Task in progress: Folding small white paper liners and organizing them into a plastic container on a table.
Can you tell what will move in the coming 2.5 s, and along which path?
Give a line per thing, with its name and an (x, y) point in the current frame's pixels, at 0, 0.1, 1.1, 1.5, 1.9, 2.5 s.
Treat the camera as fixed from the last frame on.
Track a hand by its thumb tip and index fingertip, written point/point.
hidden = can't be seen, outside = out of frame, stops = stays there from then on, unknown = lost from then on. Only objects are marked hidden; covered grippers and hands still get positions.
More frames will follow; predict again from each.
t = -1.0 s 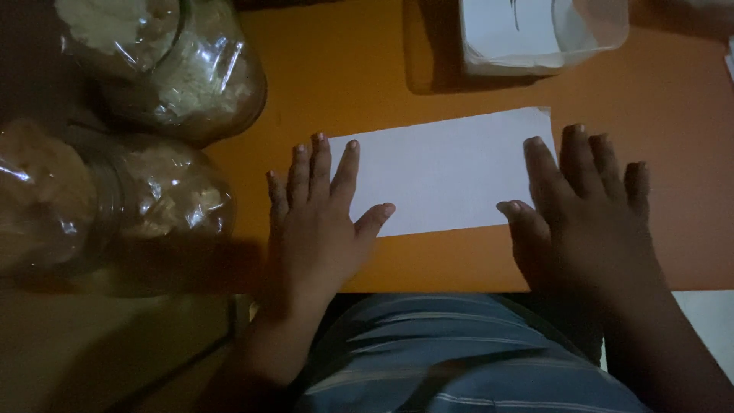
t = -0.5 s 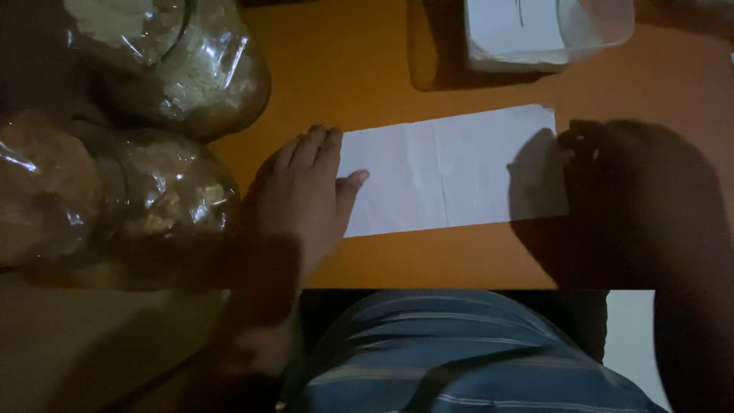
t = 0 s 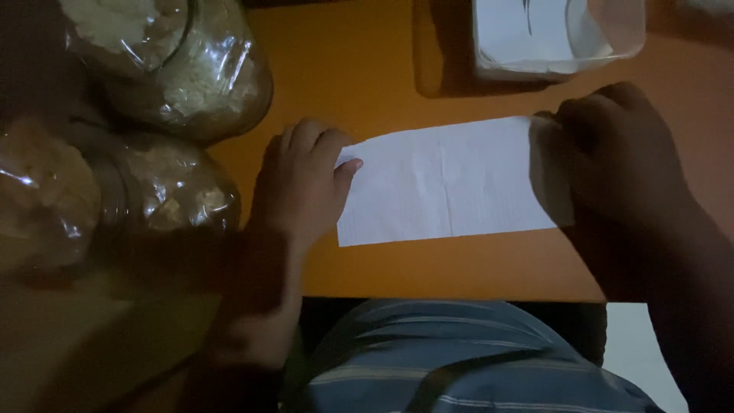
white rectangular paper liner: (450, 181) (450, 179) (470, 147) (459, 182) stops
left hand: (353, 165)/(345, 148) (352, 161)/(344, 151) (324, 167)/(339, 149) (339, 224)/(347, 217) (360, 259)/(353, 238) (445, 208)/(452, 150)
right hand: (562, 149)/(569, 166) (545, 128)/(572, 156) (639, 127)/(639, 125) (608, 225)/(582, 203) (582, 250)/(579, 224) (451, 237)/(470, 144)

